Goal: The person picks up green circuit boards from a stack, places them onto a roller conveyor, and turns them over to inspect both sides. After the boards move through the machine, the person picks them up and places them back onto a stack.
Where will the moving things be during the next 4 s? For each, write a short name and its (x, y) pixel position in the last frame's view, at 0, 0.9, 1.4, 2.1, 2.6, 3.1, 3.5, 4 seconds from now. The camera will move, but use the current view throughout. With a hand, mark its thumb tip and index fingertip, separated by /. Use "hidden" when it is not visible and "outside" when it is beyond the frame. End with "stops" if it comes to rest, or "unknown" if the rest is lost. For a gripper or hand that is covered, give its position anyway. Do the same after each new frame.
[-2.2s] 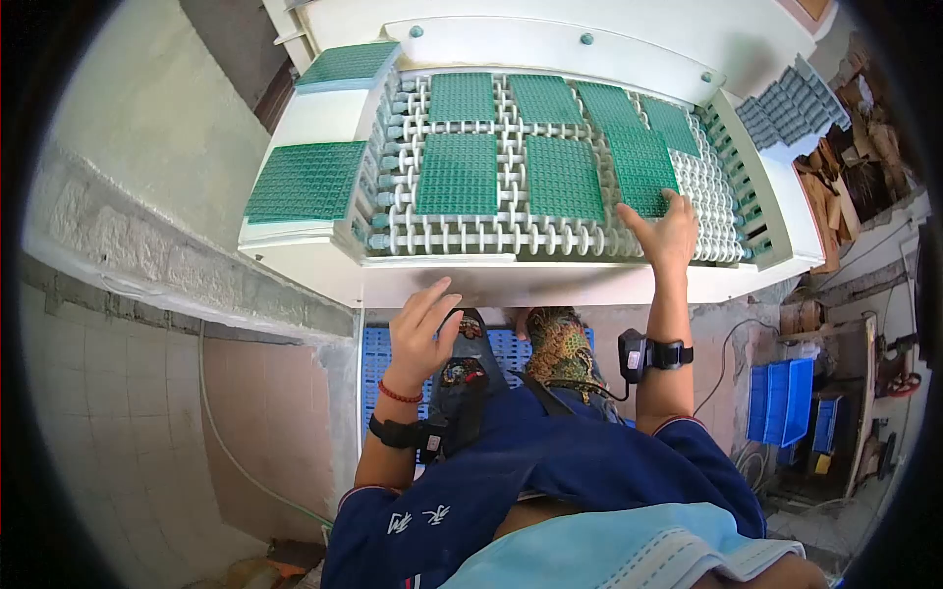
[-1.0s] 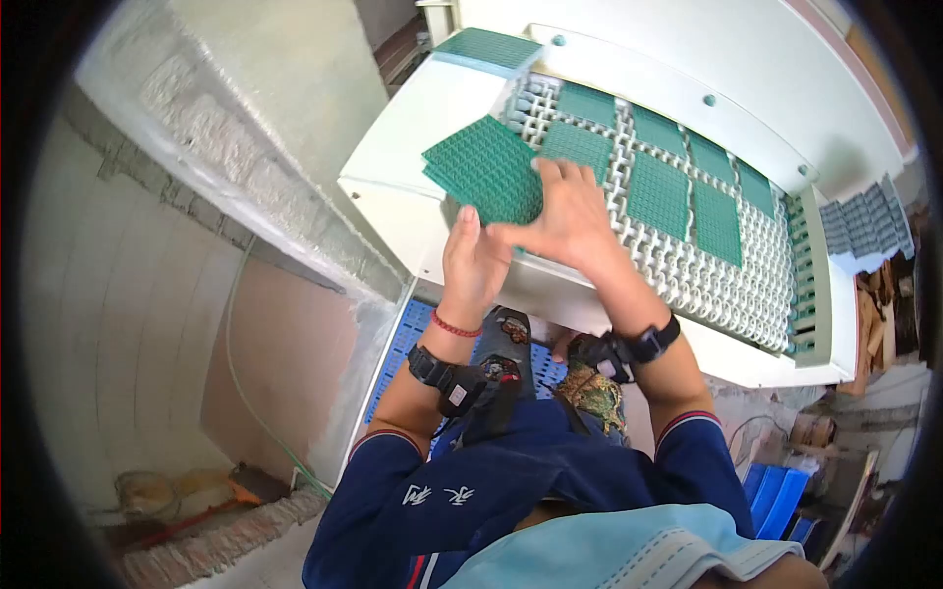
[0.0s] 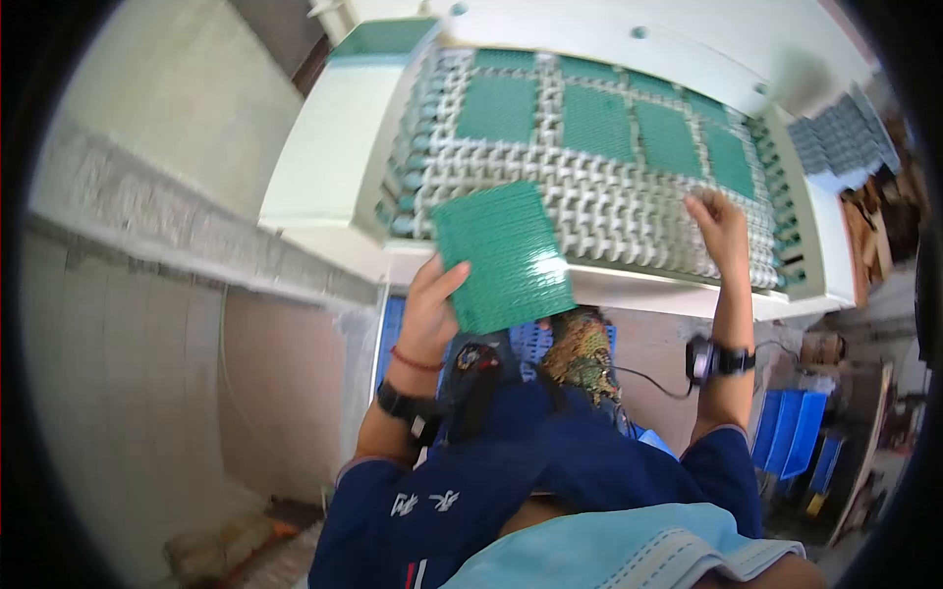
green circuit board: (501, 256) (510, 190) (541, 66) stops
green circuit board: hidden hidden (675, 202) (663, 173) (696, 101) stops
green circuit board: hidden (648, 210) (755, 225) (763, 129) stops
green circuit board: hidden hidden hidden hidden hidden (368, 42) (368, 33) (460, 114)
left hand: (466, 265)/(479, 237) (516, 226)/(495, 176) (510, 224)/(502, 180) (497, 216)/(475, 180) (497, 214)/(468, 181) (486, 208)/(458, 180) (477, 204)/(453, 180) (449, 208)/(418, 170)
right hand: (683, 202)/(692, 200) (671, 229)/(670, 241) (774, 250)/(780, 252) (652, 199)/(679, 175) (607, 148)/(628, 108) (390, 63)/(421, 8) (396, 60)/(414, 0) (488, 179)/(521, 107)

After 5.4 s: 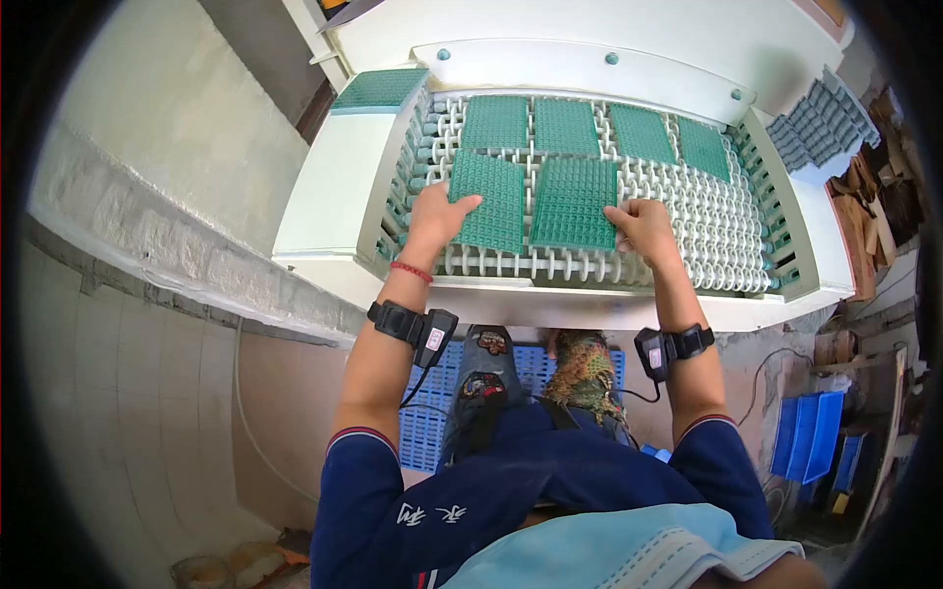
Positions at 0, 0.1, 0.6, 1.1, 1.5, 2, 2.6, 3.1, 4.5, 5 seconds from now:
green circuit board: (486, 200) (490, 202) (504, 156) stops
green circuit board: (575, 203) (585, 204) (692, 202) (729, 196) (531, 241) (471, 261) (474, 236) (449, 129) stops
green circuit board: hidden hidden (663, 178) (663, 178) (663, 178) (644, 164) (567, 236) (530, 173) stops
green circuit board: hidden hidden hidden hidden hidden hidden (641, 155) (637, 143) hidden (620, 115)
green circuit board: hidden hidden hidden hidden hidden hidden (379, 89) (379, 89) (387, 68) (641, 177)
left hand: (478, 202)/(460, 193) (477, 206)/(443, 178) (498, 238)/(478, 213) (499, 243)/(483, 216) (505, 265)/(512, 243) (444, 281)/(449, 260) (478, 263)/(458, 233) (454, 258)/(439, 230) (442, 243)/(420, 225) (445, 242)/(426, 226)
right hand: (607, 209)/(613, 224) (621, 210)/(628, 223) (715, 212)/(720, 220) (758, 212)/(755, 215) (624, 199)/(634, 196) (633, 168)/(660, 153) (544, 270)/(569, 241) (651, 176)/(649, 156) (411, 95)/(441, 46) (644, 201)/(689, 197)

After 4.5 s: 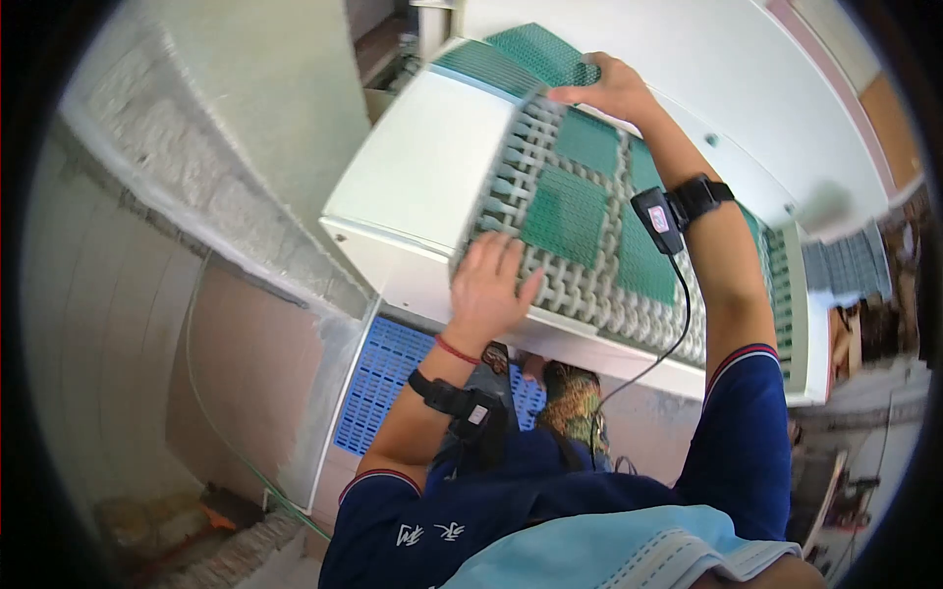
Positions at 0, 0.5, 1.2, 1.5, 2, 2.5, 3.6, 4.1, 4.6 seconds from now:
green circuit board: (542, 56) (710, 263) hidden hidden hidden (744, 236) stops
green circuit board: hidden (508, 72) (489, 62) (496, 66) (548, 68) (749, 237) (745, 227) stops
green circuit board: hidden hidden hidden hidden hidden (515, 69) (474, 66) (499, 88) (591, 270)
left hand: (534, 270)/(519, 243) (538, 270)/(526, 247) (527, 267)/(519, 248) (529, 267)/(522, 249) (528, 269)/(522, 250) (534, 267)/(527, 251) (525, 267)/(520, 253) (527, 270)/(520, 255) (578, 283)/(579, 254)
right hand: (556, 98)/(593, 60) (702, 284)/(734, 290) (506, 93)/(531, 55) (511, 98)/(537, 66) (552, 93)/(586, 64) (741, 253)/(762, 260) (493, 105)/(519, 70) (525, 131)/(561, 80) (594, 318)/(634, 265)

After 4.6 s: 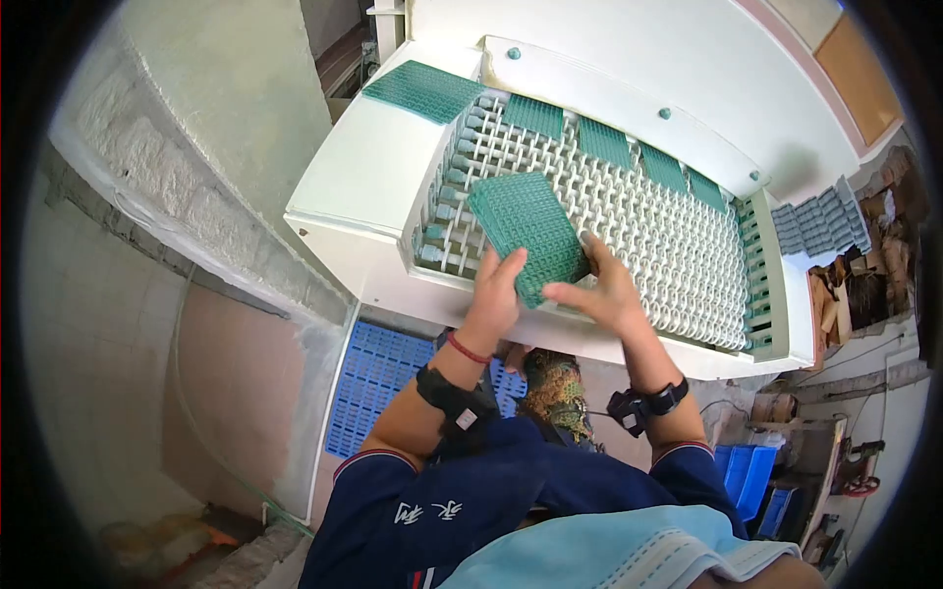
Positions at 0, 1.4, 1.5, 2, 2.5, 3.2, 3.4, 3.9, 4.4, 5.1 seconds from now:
green circuit board: hidden hidden hidden (627, 178) (627, 178) (615, 161) (619, 150) stops
green circuit board: (526, 233) (583, 212) (597, 208) (649, 185) (726, 239) (736, 218) stops
green circuit board: hidden hidden hidden hidden hidden hidden hidden (538, 216) (554, 208) (557, 177)
green circuit board: hidden (561, 246) (566, 242) (592, 247) (610, 251) (599, 254) (575, 246) (621, 241) (690, 256) (745, 265)
left hand: (526, 255)/(527, 228) (516, 245)/(525, 232) (518, 244)/(526, 233) (524, 257)/(534, 243) (527, 257)/(537, 244) (519, 257)/(536, 246) (523, 254)/(535, 242) (543, 217)/(534, 210) (541, 250)/(525, 207) (528, 245)/(510, 215)
right hand: (546, 288)/(586, 236) (602, 227)/(600, 237) (613, 219)/(609, 229) (657, 196)/(660, 209) (736, 245)/(739, 251) (595, 184)/(620, 189) (600, 211)/(609, 220) (620, 249)/(618, 258) (694, 265)/(692, 271) (669, 237)/(684, 223)

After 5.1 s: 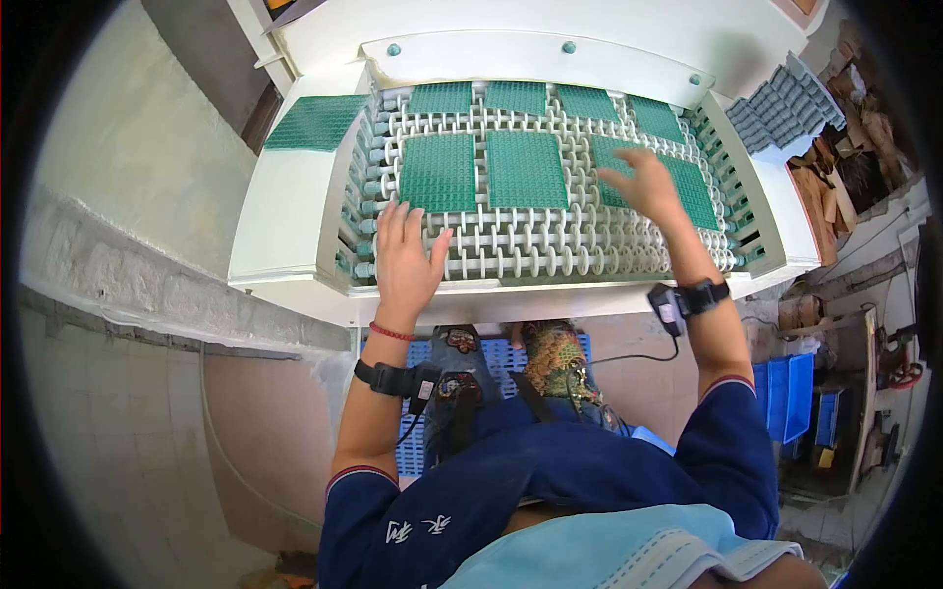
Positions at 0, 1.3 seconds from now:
green circuit board: (317, 122) (445, 227)
left hand: (444, 233)/(418, 211) (409, 282)/(401, 268)
right hand: (602, 174)/(618, 153) (422, 274)/(431, 237)

